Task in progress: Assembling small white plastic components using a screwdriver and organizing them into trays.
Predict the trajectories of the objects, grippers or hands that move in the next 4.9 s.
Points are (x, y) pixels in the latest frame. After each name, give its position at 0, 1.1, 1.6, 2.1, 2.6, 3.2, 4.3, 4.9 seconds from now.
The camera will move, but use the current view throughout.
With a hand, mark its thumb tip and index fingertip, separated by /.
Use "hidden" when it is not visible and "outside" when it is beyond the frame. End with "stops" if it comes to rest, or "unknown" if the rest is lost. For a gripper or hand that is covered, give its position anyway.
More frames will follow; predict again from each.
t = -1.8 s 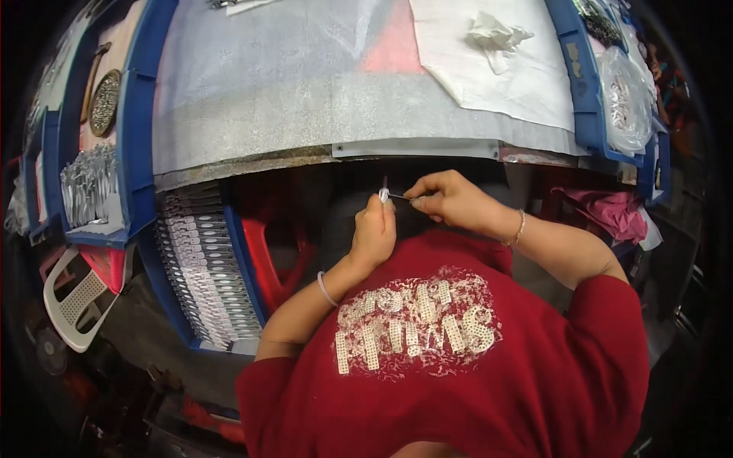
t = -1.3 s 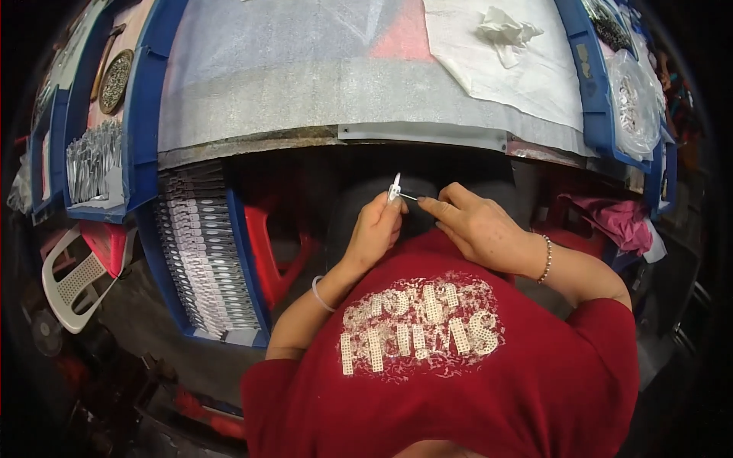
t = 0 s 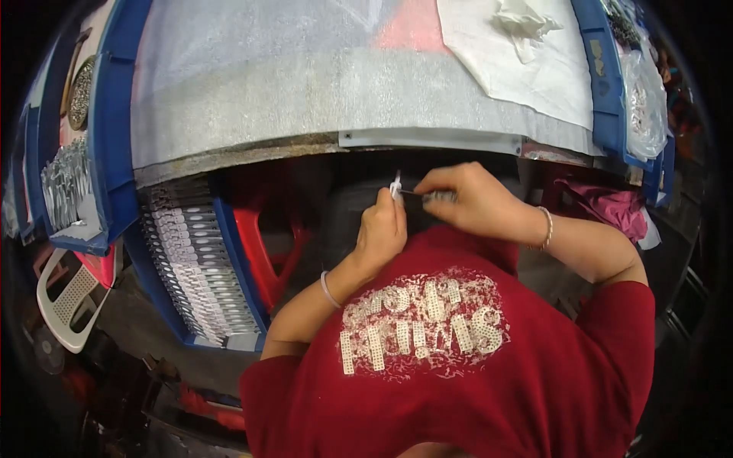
small screwdriver with gray handle: (431, 197) (423, 194) (425, 200) (414, 192) (427, 194) (436, 195) (417, 198) (437, 207)
right hand: (435, 207)/(420, 190) (452, 224)/(435, 195) (447, 215)/(431, 196) (432, 209)/(425, 197) (427, 186)/(415, 184) (422, 187)/(413, 204) (451, 228)/(431, 200) (424, 193)/(418, 225)

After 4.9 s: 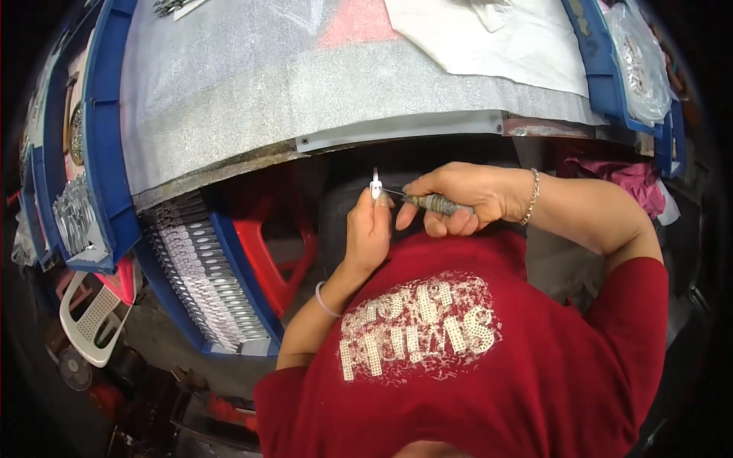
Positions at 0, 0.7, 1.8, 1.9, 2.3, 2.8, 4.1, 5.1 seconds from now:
white plastic component with metal handles: (376, 188) (376, 186) (361, 187) (365, 185) (375, 184) (376, 184) (378, 184) (382, 185)
small screwdriver with gray handle: (426, 202) (433, 198) hidden hidden (400, 191) (407, 190) (410, 195) (406, 186)
left hand: (383, 199)/(388, 206) (383, 194)/(390, 207) (370, 194)/(380, 187) (372, 192)/(380, 198) (383, 191)/(388, 203) stops
right hand: (410, 188)/(408, 222) (406, 208)/(416, 223) (401, 220)/(405, 204) (404, 211)/(415, 196) (416, 214)/(420, 193) (418, 215)/(419, 190) (428, 226)/(423, 203) (426, 196)/(422, 185)

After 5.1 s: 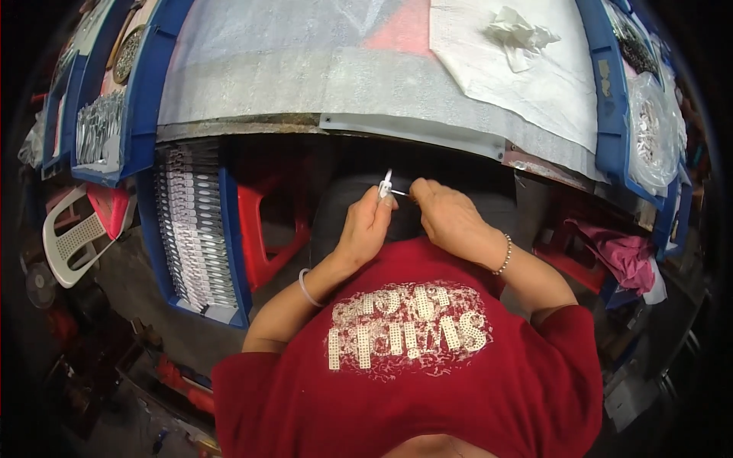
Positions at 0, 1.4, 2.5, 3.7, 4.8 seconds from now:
white plastic component with metal handles: (385, 188) (380, 190) (380, 196) (402, 199) (399, 184)
small screwdriver with gray handle: (407, 195) (449, 207) (431, 229) hidden outside
left hand: (387, 199)/(390, 208) (389, 202)/(395, 206) (381, 209)/(402, 220) (405, 209)/(411, 216) (403, 190)/(412, 200)
right hand: (422, 208)/(421, 197) (430, 207)/(432, 204) (401, 227)/(403, 213) (538, 158)/(539, 155) outside

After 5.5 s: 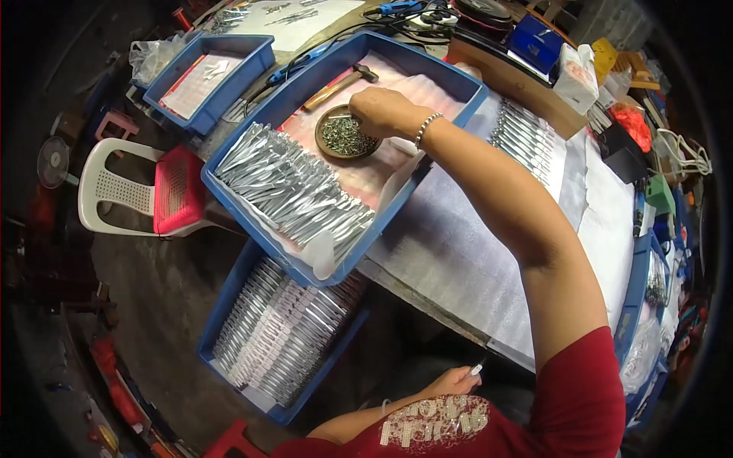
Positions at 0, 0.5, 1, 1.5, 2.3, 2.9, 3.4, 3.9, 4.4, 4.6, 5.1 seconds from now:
white plastic component with metal handles: (475, 370) (476, 368) (452, 366) (482, 388) (494, 401) (486, 398) (491, 393) (490, 390) (479, 432) (534, 373) (591, 160)
small screwdriver with gray handle: (348, 116) (354, 95) (515, 355) (515, 404) (523, 394) (509, 391) (539, 387) (509, 402) (583, 268) (594, 225) (603, 151)
left hand: (479, 378)/(479, 385) (478, 377)/(478, 383) (454, 378)/(458, 383) (482, 401)/(479, 401) (492, 413)/(492, 410) (485, 411)/(488, 413) (489, 404)/(499, 400) (490, 405)/(501, 380) (490, 413)/(518, 378) (515, 387)/(524, 330) (470, 370)/(490, 321)
right hand: (367, 124)/(366, 120) (356, 112)/(359, 100) (483, 362)/(485, 350) (493, 403)/(505, 387) (503, 411)/(503, 395) (492, 403)/(490, 396) (524, 385)/(522, 374) (518, 404)/(518, 396) (508, 424)/(517, 414) (560, 381)/(562, 366) (602, 171)/(601, 166)

